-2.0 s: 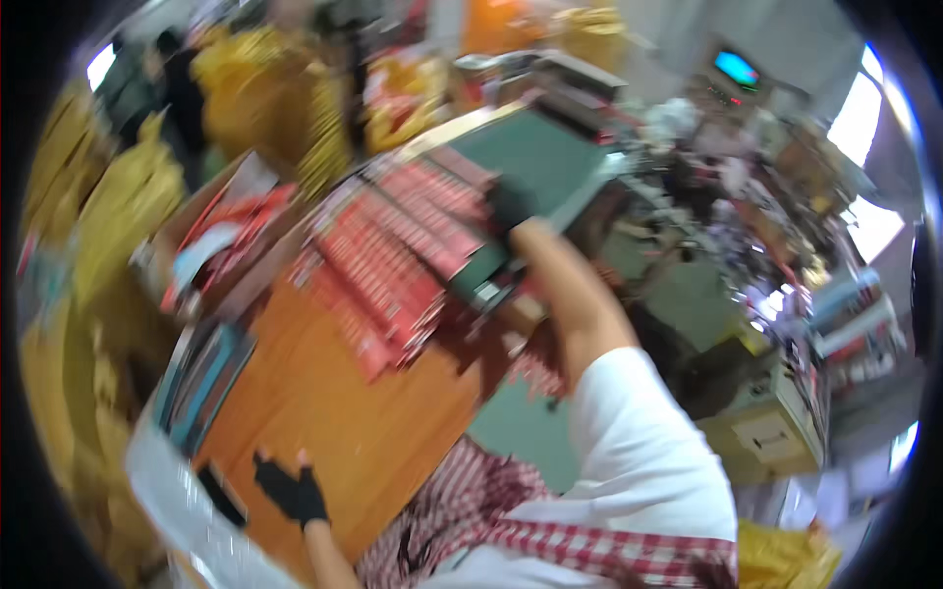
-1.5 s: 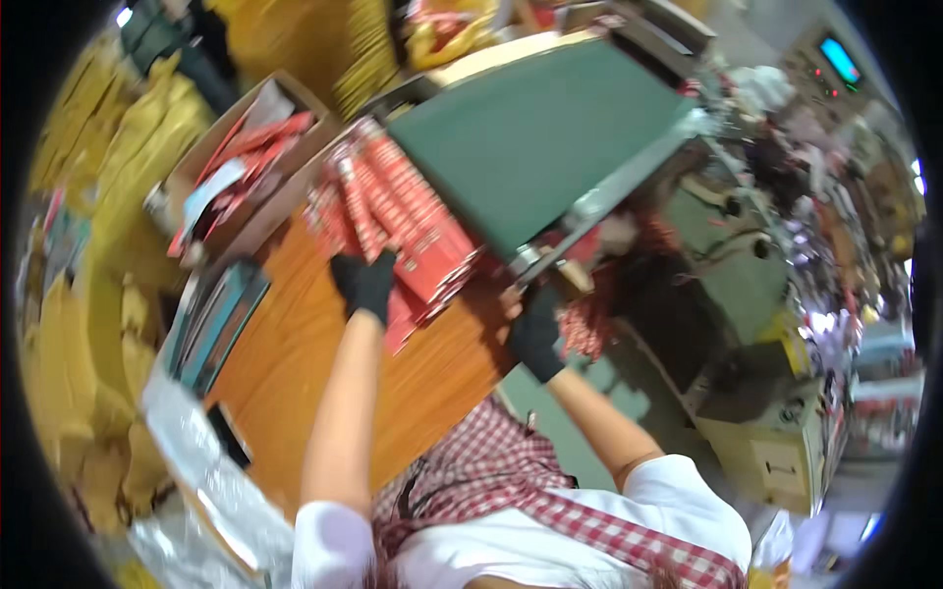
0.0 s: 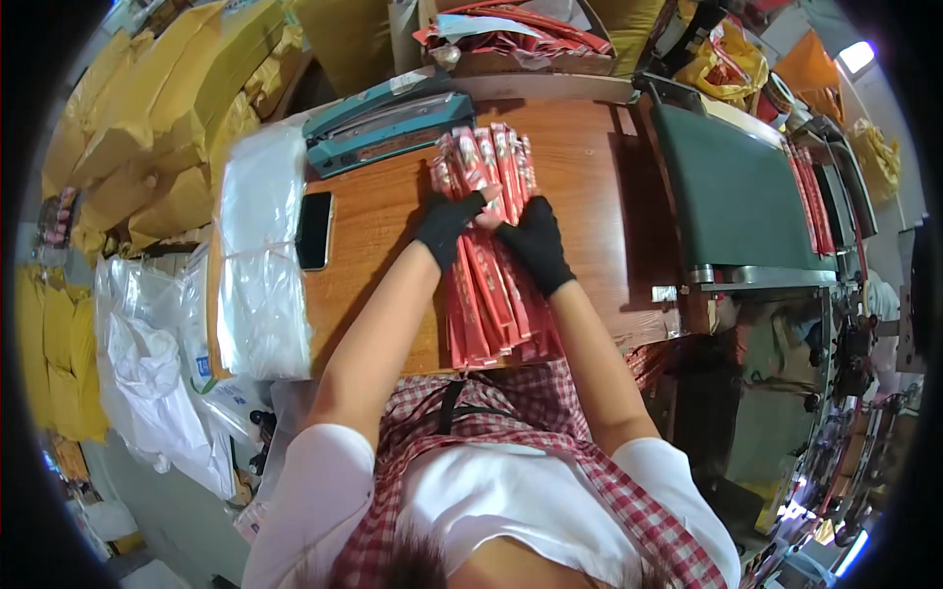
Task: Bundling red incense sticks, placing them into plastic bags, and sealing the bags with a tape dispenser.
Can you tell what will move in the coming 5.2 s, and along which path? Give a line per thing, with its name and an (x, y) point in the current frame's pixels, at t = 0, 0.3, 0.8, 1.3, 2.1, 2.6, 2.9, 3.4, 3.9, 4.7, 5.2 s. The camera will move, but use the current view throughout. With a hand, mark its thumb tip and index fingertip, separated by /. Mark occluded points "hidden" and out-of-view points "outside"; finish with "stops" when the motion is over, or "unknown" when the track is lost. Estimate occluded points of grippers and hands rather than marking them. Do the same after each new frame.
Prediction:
bundle of long red packets: (491, 247) (454, 315) (447, 201) (445, 264) (427, 182) (397, 170) (388, 230) (385, 219) (350, 201) (328, 365) (371, 358)
left hand: (486, 192)/(467, 180) (430, 297)/(437, 260) (447, 289)/(394, 209) (325, 219)/(391, 180) (314, 197)/(358, 97) (409, 218)/(381, 123) (317, 205)/(328, 179) (372, 227)/(389, 180) (345, 233)/(345, 141) (295, 330)/(372, 264) (288, 301)/(278, 301)
right hand: (498, 219)/(528, 214) (469, 307)/(483, 268) (468, 297)/(462, 204) (461, 255)/(435, 239) (500, 94)/(454, 111) (398, 198)/(420, 73) (319, 187)/(319, 158) (354, 211)/(368, 119) (345, 299)/(374, 114) (302, 293)/(268, 248) (342, 253)/(330, 276)

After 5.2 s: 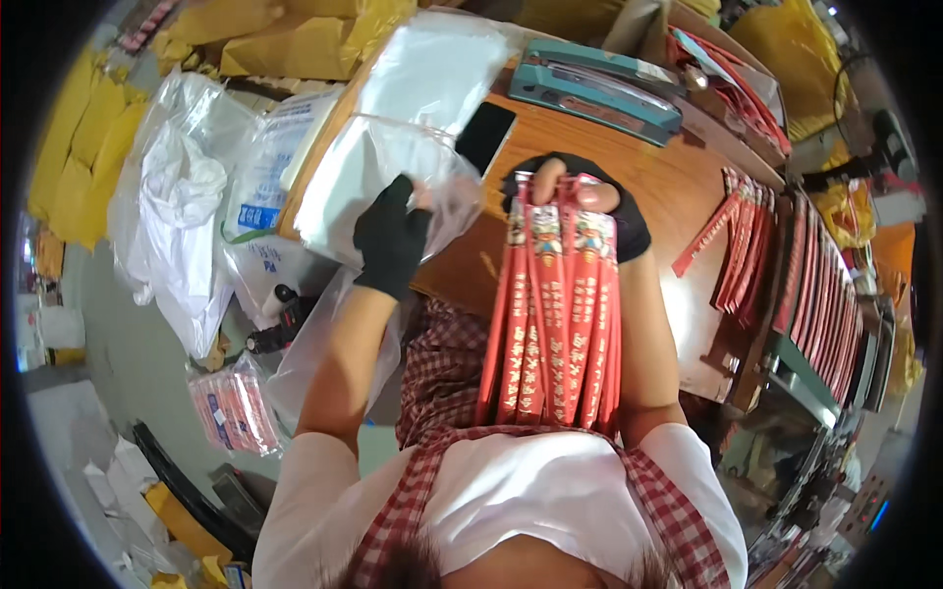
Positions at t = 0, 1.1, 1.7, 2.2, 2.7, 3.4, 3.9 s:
bundle of long red packets: (554, 306) (537, 291) (629, 226) (683, 272) (561, 283) (579, 184) (573, 178)
small clear plastic bag: (427, 199) (563, 194) (623, 230) (712, 242) (562, 254) (580, 181) (574, 174)
left hand: (426, 196)/(412, 190) (485, 261)/(482, 249) (459, 182)/(441, 135) (649, 86)/(630, 99) (520, 306)/(510, 248) (568, 127)/(573, 127) (526, 184)/(537, 179)
right hand: (589, 190)/(542, 201) (595, 309)/(596, 292) (773, 220)/(783, 200) (787, 216)/(863, 156) (607, 88)/(607, 68) (674, 89)/(687, 77) (656, 90)/(690, 78)

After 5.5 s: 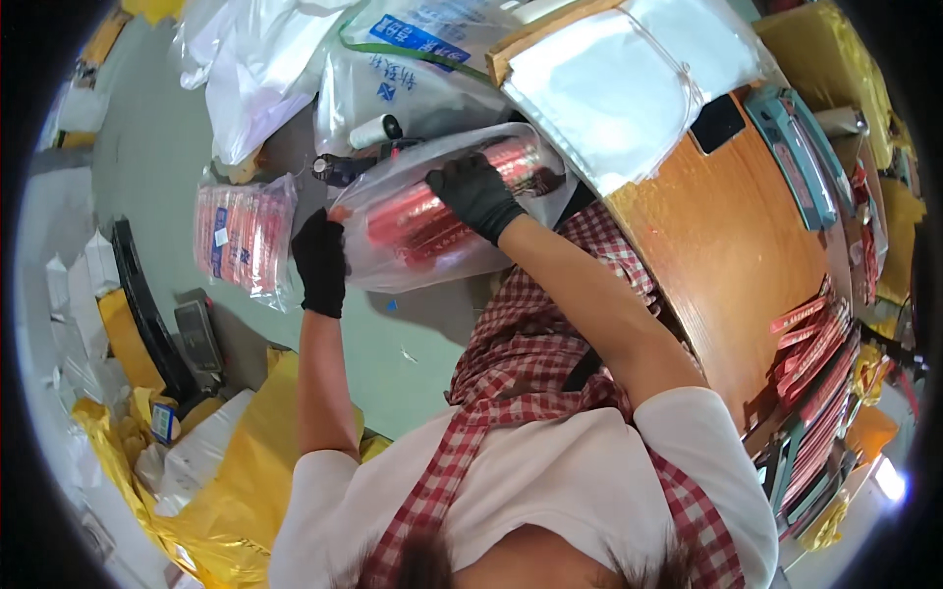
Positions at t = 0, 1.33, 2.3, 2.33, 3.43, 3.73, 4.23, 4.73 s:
bundle of long red packets: (449, 194) (464, 243) hidden hidden hidden hidden hidden hidden
bundle of long red packets: (815, 375) (815, 375) (815, 375) (815, 375) (818, 335) (805, 333) (800, 314) (786, 334)
small clear plastic bag: (449, 194) (453, 241) hidden hidden hidden hidden hidden hidden
large translucent plastic bag: (442, 214) (498, 223) (810, 385) stops
left hand: (336, 207)/(340, 213) (486, 207)/(489, 170) (611, 95)/(593, 62) (619, 96)/(601, 52) (790, 277)/(785, 269) (813, 325)/(805, 271) (820, 321)/(805, 265) (793, 319)/(787, 312)
right hand: (452, 196)/(447, 190) (582, 173)/(598, 147) (708, 178)/(721, 173) (715, 209)/(732, 201) (810, 364)/(811, 367) (813, 336)/(818, 356) (817, 333)/(806, 339) (797, 345)/(788, 322)

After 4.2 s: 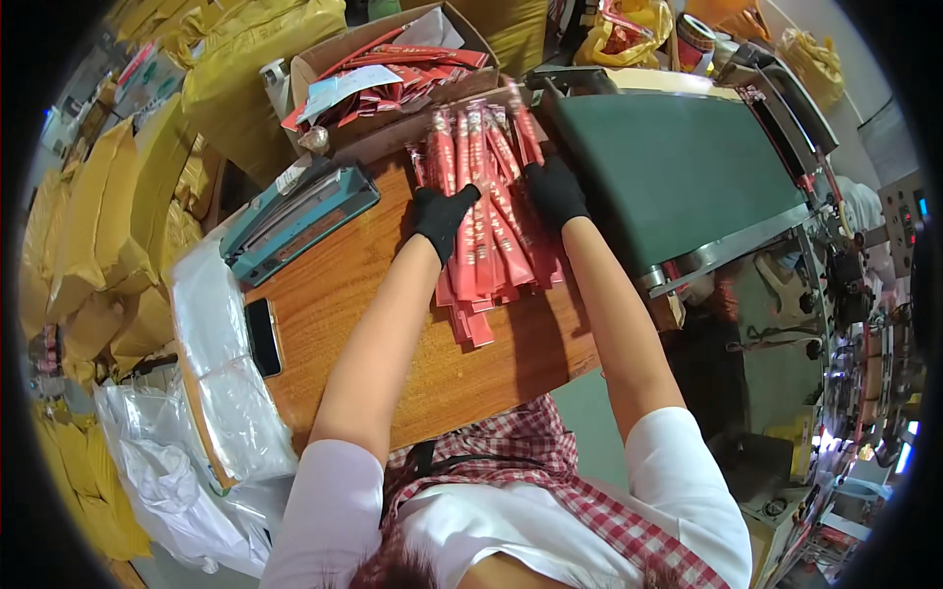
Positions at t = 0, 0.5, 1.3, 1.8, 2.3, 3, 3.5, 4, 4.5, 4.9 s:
bundle of long red packets: (483, 206) (449, 296) (284, 454) (207, 536) (272, 526) (291, 507) (319, 499) (345, 493) (381, 425) (344, 451)
small clear plastic bag: hidden hidden hidden hidden hidden (219, 407) (247, 416) (258, 366) (335, 314) (327, 350)
left hand: (484, 183)/(427, 189) (443, 273)/(455, 256) (238, 357)/(307, 317) (253, 468)/(274, 370) (257, 470)/(289, 409) (251, 401)/(245, 394) (239, 422)/(236, 412) (310, 379)/(305, 378) (355, 391)/(349, 376) (335, 426)/(337, 392)
right hand: (523, 163)/(539, 171) (471, 278)/(460, 264) (427, 499)/(386, 273) (298, 538)/(176, 381) (263, 452)/(241, 391) (279, 413)/(274, 402) (302, 395)/(289, 384) (296, 393)/(260, 328) (378, 357)/(377, 344) (385, 355)/(341, 366)

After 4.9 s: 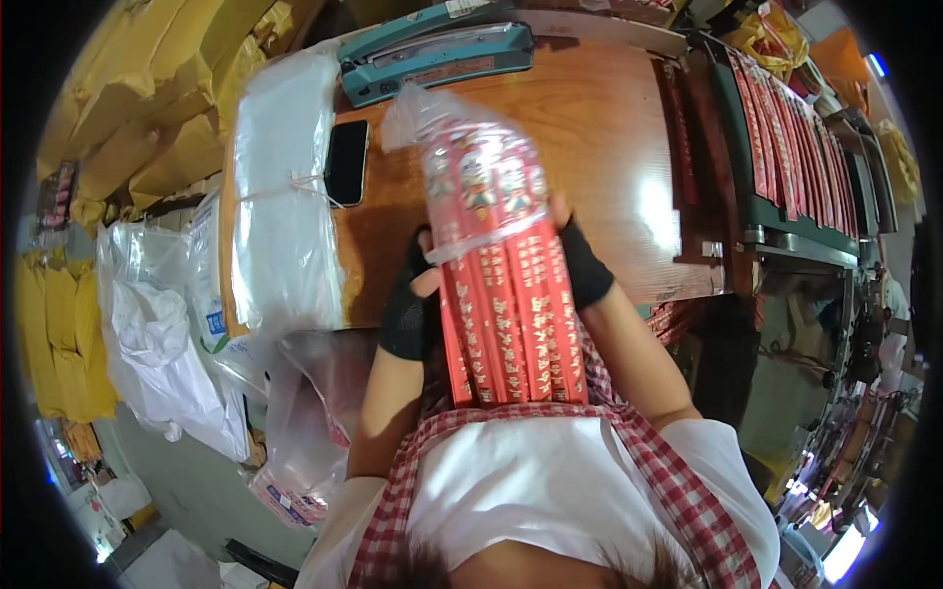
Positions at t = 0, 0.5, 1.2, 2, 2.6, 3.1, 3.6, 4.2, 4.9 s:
bundle of long red packets: (504, 272) (490, 283) (482, 131) (408, 342) (477, 170) (459, 153) (425, 223) (342, 424) (319, 394)
small clear plastic bag: (471, 169) (464, 179) (474, 146) (319, 424) (473, 147) (458, 147) (422, 213) (340, 428) (319, 394)
teal heat sealer: (435, 53) (435, 53) (435, 53) (435, 53) (390, 51) (430, 51) (446, 48) stops
large translucent plastic bag: (312, 395) (312, 395) (312, 395) (312, 395) (312, 395) (312, 395) (312, 395) (349, 406) (303, 415)
left hand: (441, 262)/(446, 228) (441, 278)/(431, 265) (145, 152)/(172, 142) (419, 339)/(387, 295) (443, 126)/(452, 120) (396, 155)/(421, 149) (404, 277)/(394, 244) (336, 488)/(327, 484) (293, 458)/(278, 457)
right hand: (559, 187)/(479, 192) (534, 233)/(533, 232) (734, 23)/outside (380, 398)/(392, 377) outside (513, 16)/outside (456, 225)/(448, 201) (342, 400)/(326, 403) (370, 358)/(369, 352)

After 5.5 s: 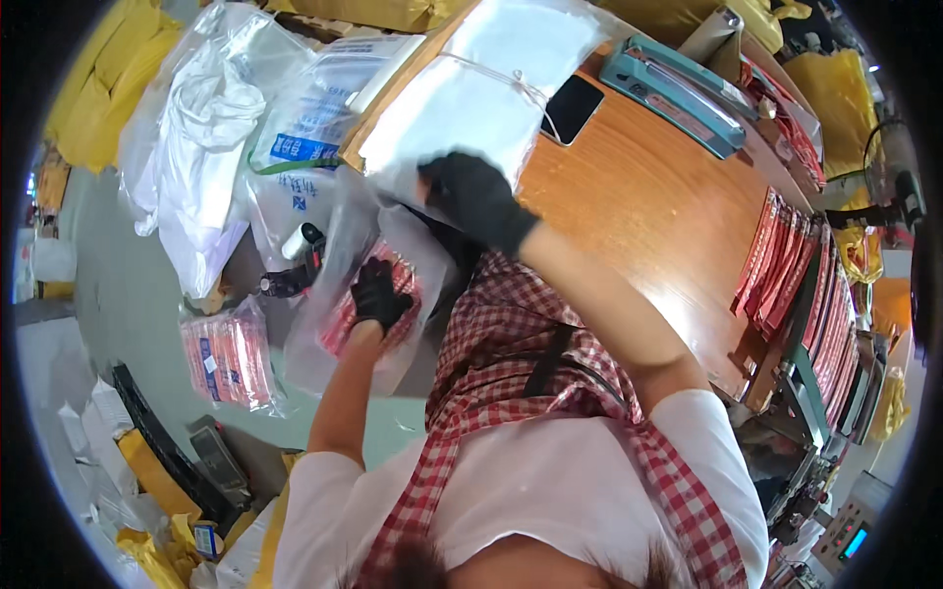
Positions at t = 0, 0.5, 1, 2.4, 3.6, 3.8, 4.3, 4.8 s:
bundle of long red packets: (800, 294) (800, 294) (800, 294) (800, 294) (800, 294) (785, 285) (783, 281) (743, 241)
large translucent plastic bag: (361, 302) (337, 283) (337, 283) hidden hidden hidden hidden hidden
left hand: (417, 280)/(405, 259) (442, 154)/(436, 151) (422, 136)/(417, 132) unknown
right hand: (445, 208)/(441, 192) (467, 155)/(463, 157) (554, 118)/(558, 112) (823, 369)/(837, 381) (830, 384)/(836, 395) (833, 404)/(840, 423) (820, 351)/(828, 354) (772, 254)/(791, 266)

